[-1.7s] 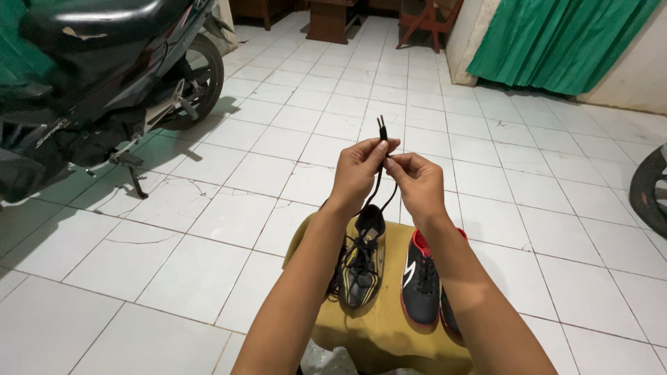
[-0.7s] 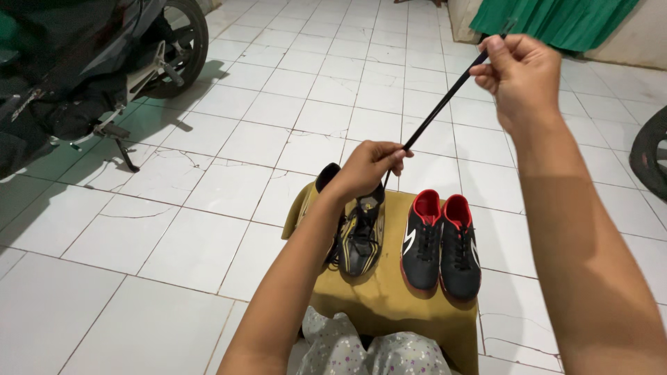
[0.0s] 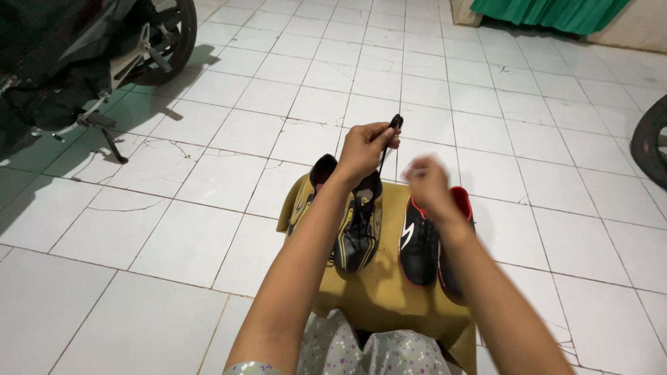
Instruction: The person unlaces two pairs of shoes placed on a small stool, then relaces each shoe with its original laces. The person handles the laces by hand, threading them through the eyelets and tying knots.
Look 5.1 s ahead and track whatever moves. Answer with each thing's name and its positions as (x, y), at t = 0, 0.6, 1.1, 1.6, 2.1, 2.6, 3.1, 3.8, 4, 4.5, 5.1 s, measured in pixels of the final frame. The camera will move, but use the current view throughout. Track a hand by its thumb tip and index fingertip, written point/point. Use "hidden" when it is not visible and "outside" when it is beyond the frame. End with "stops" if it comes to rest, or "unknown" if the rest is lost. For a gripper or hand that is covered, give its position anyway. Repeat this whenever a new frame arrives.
black shoelace: (385, 152) (388, 148) (385, 146) (385, 140) (386, 139) (379, 140) (378, 139) (390, 138) (391, 136) (386, 133) (397, 132)
left hand: (392, 131)/(398, 132) (393, 130)/(399, 130) (394, 116)/(403, 116) (392, 110)/(401, 110) (396, 111)/(404, 109) (386, 104)/(396, 104) (383, 102)/(393, 101) (406, 99)/(414, 99) (405, 95)/(414, 94) (395, 85)/(406, 84) (413, 91)/(422, 90)
right hand: (407, 172)/(413, 165) (374, 230)/(374, 223) (380, 216)/(374, 210) (373, 224)/(375, 218) (377, 227)/(367, 218) (376, 220)/(375, 216) (376, 212)/(378, 214) (378, 234)/(372, 224) (372, 225)/(368, 216) (369, 224)/(369, 215) (355, 235)/(356, 231)

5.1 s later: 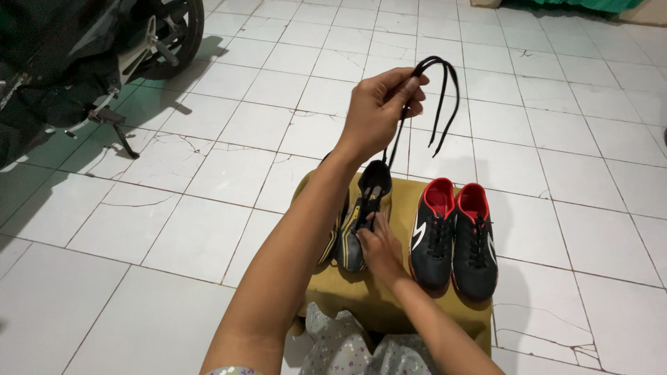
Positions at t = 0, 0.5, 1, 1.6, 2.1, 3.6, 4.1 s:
black shoelace: (400, 127) (387, 126) (385, 125) (391, 125) (393, 126) (387, 208) (382, 215)
left hand: (416, 82)/(426, 81) (395, 74)/(406, 71) (393, 74)/(405, 71) (403, 69)/(415, 70) (409, 75)/(419, 73) (368, 206)/(365, 200) (368, 245)/(363, 238)
right hand: (358, 236)/(359, 232) (352, 236)/(358, 233) (362, 245)/(359, 233) (377, 228)/(372, 219) (381, 227)/(372, 223) (385, 217)/(386, 221) (384, 221)/(388, 226)

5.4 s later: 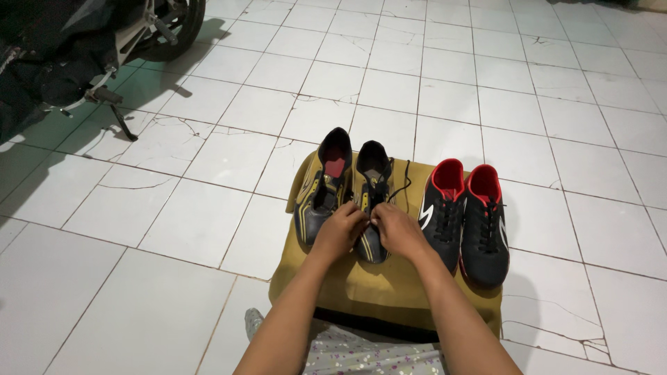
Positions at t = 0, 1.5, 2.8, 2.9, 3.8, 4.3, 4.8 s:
left hand: (366, 224)/(364, 220) (380, 226)/(376, 224) (376, 222)/(380, 215) (376, 222)/(381, 214) (376, 219)/(376, 214) (378, 221)/(378, 214) (377, 211)/(375, 210)
right hand: (377, 219)/(377, 217) (388, 207)/(393, 209) (382, 226)/(389, 233) (381, 225)/(388, 234) (387, 226)/(393, 228) (386, 223)/(392, 228) (387, 223)/(391, 215)

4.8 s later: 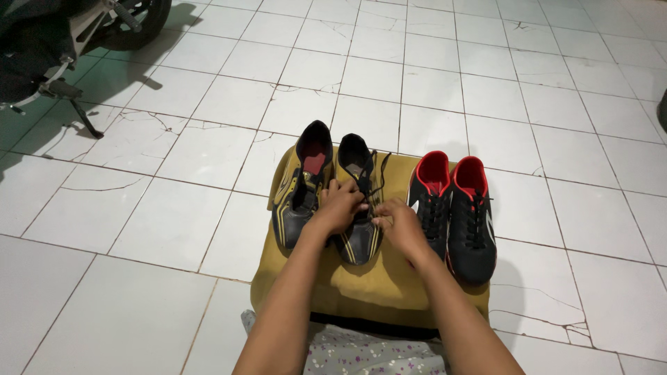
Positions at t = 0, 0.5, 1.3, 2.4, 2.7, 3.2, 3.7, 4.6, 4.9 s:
black shoelace: (373, 197) (369, 194) (365, 195) (369, 189) (368, 189) (363, 199) (360, 191) stops
left hand: (363, 207)/(361, 205) (359, 202)/(355, 198) (359, 191)/(353, 190) (354, 179)/(362, 189) (350, 150)/(367, 151) (339, 138)/(354, 152) (348, 146)/(357, 160) (348, 188)/(349, 187) (342, 209)/(340, 205)
right hand: (374, 220)/(378, 211) (373, 220)/(378, 217) (379, 224)/(363, 208) (384, 178)/(378, 187) (368, 201)/(369, 219) (387, 206)/(388, 191) (365, 183)/(366, 178) (355, 192)/(358, 188) (364, 205)/(363, 199)

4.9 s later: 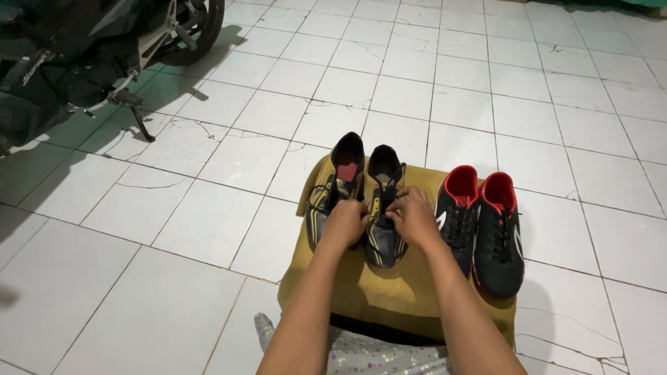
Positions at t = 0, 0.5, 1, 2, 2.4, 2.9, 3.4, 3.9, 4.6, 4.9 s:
black shoelace: (381, 203) (381, 203) (383, 201) (384, 204) (396, 203) (400, 210) (384, 208) (395, 204) (404, 209) (396, 210)
right hand: (389, 216)/(389, 210) (383, 222)/(382, 215) (380, 224)/(380, 215) (395, 212)/(395, 207) (434, 192)/(434, 192) (480, 188)/(485, 184) (385, 217)/(383, 212) (424, 191)/(427, 191) (481, 185)/(484, 184) (419, 204)/(407, 196)

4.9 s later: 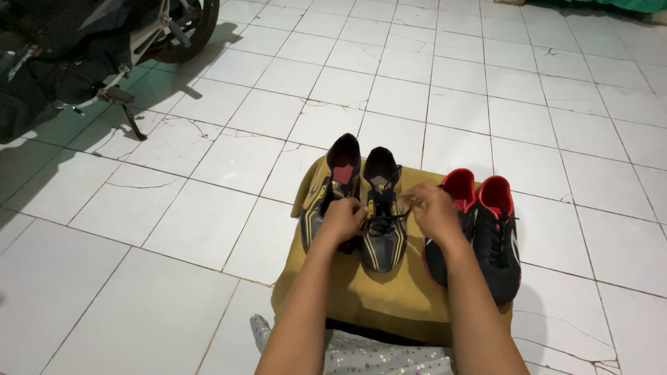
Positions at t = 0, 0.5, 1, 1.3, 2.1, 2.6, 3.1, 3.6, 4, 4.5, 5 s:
left hand: (369, 208)/(362, 210) (370, 218)/(371, 210) (365, 221)/(367, 225) (372, 217)/(365, 224) (376, 212)/(366, 221) (383, 235)/(368, 217) (384, 235)/(367, 217) (382, 235)/(367, 219) (380, 236)/(366, 222) (383, 237)/(369, 218) (382, 237)/(372, 217)
right hand: (417, 206)/(406, 198) (393, 219)/(385, 212) (387, 221)/(386, 215) (387, 218)/(385, 213) (393, 218)/(386, 212) (391, 216)/(395, 220) (395, 221)/(395, 216) (384, 214)/(382, 212) (381, 224)/(382, 220) (395, 215)/(395, 213) (404, 203)/(405, 204)

